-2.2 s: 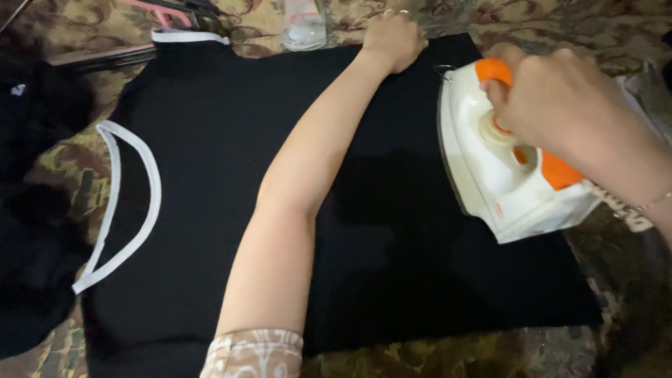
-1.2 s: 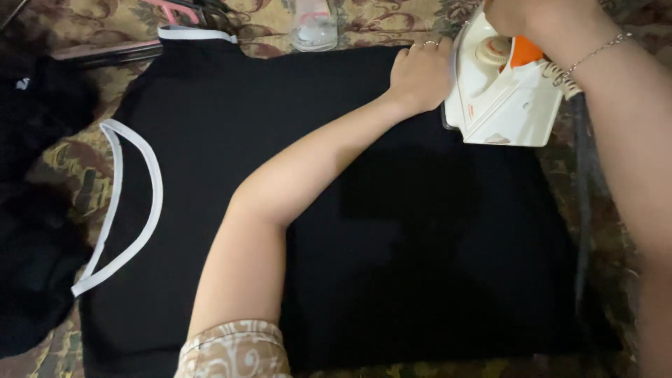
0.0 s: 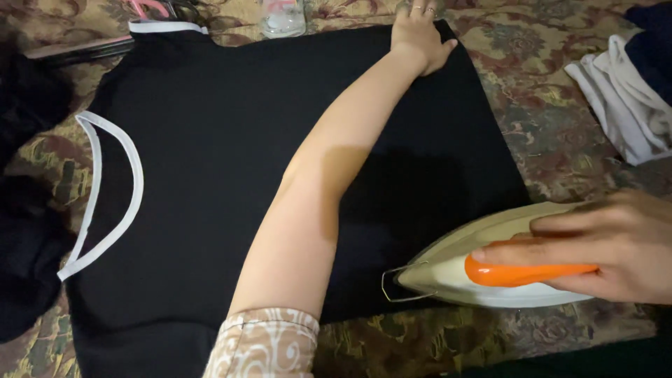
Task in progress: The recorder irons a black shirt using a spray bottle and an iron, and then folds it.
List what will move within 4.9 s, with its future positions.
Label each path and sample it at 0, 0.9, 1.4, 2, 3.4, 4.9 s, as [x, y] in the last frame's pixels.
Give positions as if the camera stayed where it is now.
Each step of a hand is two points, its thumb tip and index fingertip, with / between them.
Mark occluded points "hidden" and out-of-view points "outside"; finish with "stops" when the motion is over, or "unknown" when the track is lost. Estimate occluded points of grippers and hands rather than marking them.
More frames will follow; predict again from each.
white and orange iron: [504, 262] [386, 298] [237, 333] [323, 300] [450, 99] [463, 57]
left hand: [454, 43]/[428, 32] [415, 94]/[424, 55] [158, 191]/[167, 141] [145, 206]/[151, 162] [209, 247]/[198, 182] [212, 247]/[201, 183]
right hand: [540, 284]/[485, 266] [388, 318]/[351, 276] [206, 370]/[176, 319] [313, 303]/[279, 259] [420, 59]/[438, 26] [442, 6]/[462, 22]

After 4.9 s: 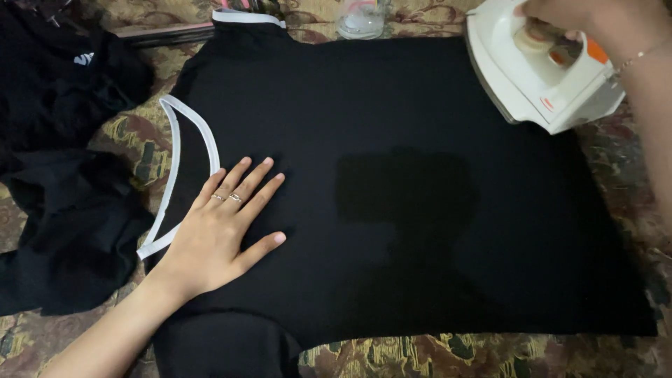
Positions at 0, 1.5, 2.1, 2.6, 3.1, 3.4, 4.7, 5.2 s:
white and orange iron: [544, 65] [378, 279] [286, 273] [482, 287] [513, 268] [386, 211] [590, 189] [612, 182]
left hand: [283, 237]/[277, 174] [209, 188]/[215, 145] [194, 187]/[197, 145] [246, 222]/[255, 179] [244, 222]/[251, 174] [240, 221]/[236, 163] [218, 229]/[223, 185] [115, 306]/[151, 288]
right hand: [528, 11]/[548, 29] [365, 282]/[341, 235] [256, 271]/[243, 242] [478, 269]/[463, 202] [510, 232]/[517, 177] [342, 189]/[360, 157] [574, 135]/[600, 105] unknown

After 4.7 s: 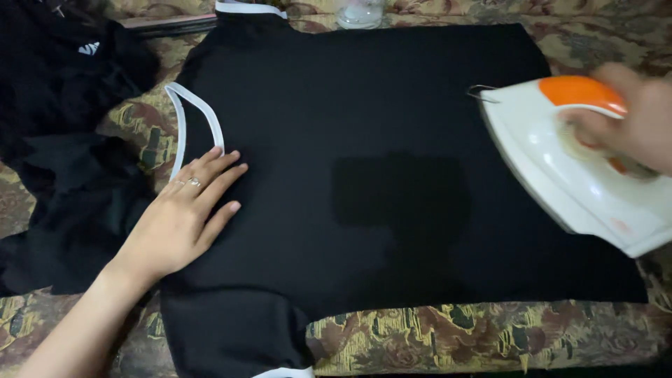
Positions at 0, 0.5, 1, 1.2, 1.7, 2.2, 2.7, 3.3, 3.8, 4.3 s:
white and orange iron: [588, 163] [609, 151] [635, 137] stops
black T-shirt with white trim: [373, 163] [373, 163] [373, 163] [373, 163] [383, 137] [382, 121] [379, 117] [393, 114] [390, 103] [393, 108]
left hand: [235, 207]/[239, 165] [132, 284]/[167, 267] [160, 365]/[179, 316] [178, 373]/[197, 343] [106, 243]/[130, 238] [162, 70]/[177, 78] [184, 108]/[174, 88] [171, 183]/[165, 136] [215, 113]/[223, 66] [211, 90]/[215, 79]

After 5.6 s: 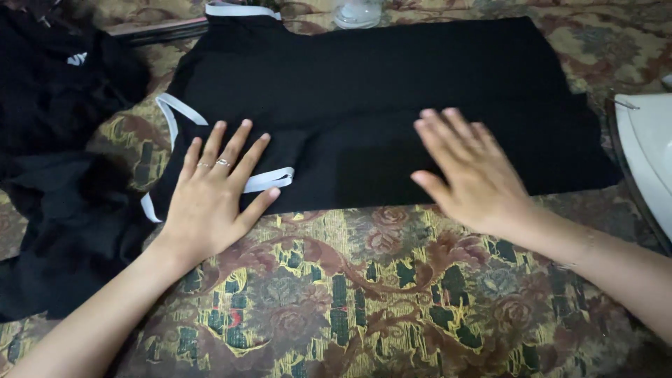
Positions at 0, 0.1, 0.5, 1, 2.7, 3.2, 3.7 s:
white and orange iron: [648, 152] [648, 152] [648, 152] [648, 152] hidden hidden [597, 174]
black T-shirt with white trim: [373, 121] [373, 121] [374, 126] [376, 120] [359, 121] [358, 120] [368, 115]
left hand: [273, 190]/[263, 135] [271, 194]/[261, 138] [172, 206]/[147, 172] [139, 212]/[115, 174] [541, 223]/[553, 168] [589, 187]/[592, 181] [358, 168]/[370, 135]
right hand: [415, 176]/[421, 120] [457, 171]/[465, 117] [599, 178]/[598, 148] [623, 184]/[618, 174] unknown

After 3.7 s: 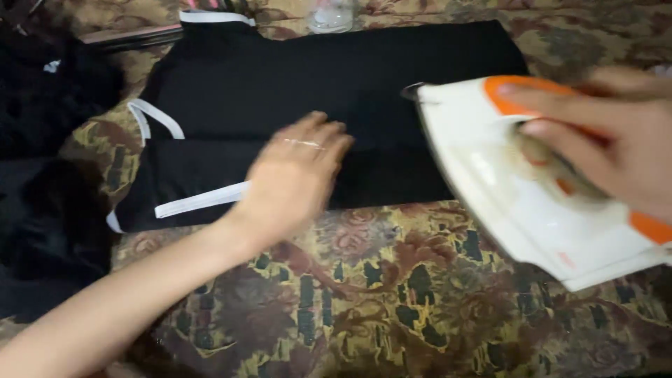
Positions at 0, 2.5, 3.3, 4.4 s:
white and orange iron: [546, 178] [519, 232] [216, 210] [181, 230]
left hand: [334, 172]/[346, 140] [304, 124]/[322, 91] [61, 141]/[64, 100] [47, 151]/[58, 109]
right hand: [538, 137]/[514, 100] [519, 189]/[509, 141] [175, 151]/[145, 135] [101, 171]/[123, 167]

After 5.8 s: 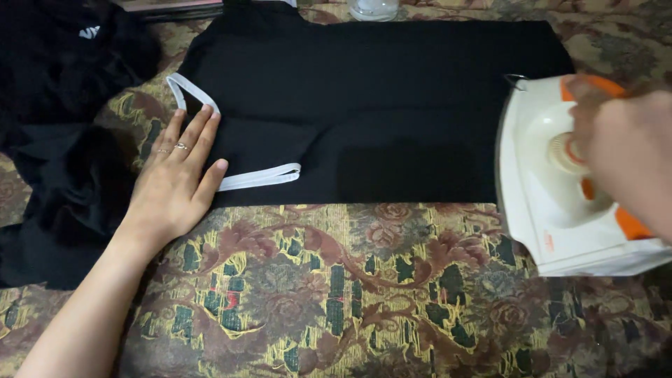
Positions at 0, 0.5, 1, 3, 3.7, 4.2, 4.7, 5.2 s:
white and orange iron: [572, 178] [592, 170] [619, 158] [666, 176] [646, 191] stops
black T-shirt with white trim: [373, 118] [373, 118] [373, 118] [373, 118] [385, 113] [375, 121] [381, 142] [385, 142]
left hand: [222, 164]/[213, 113] [220, 161]/[213, 109] [244, 170]/[234, 119] [219, 156]/[202, 114] [217, 30]/[205, 15] [168, 74]/[161, 61] [198, 199]/[188, 178] [196, 187]/[187, 168]

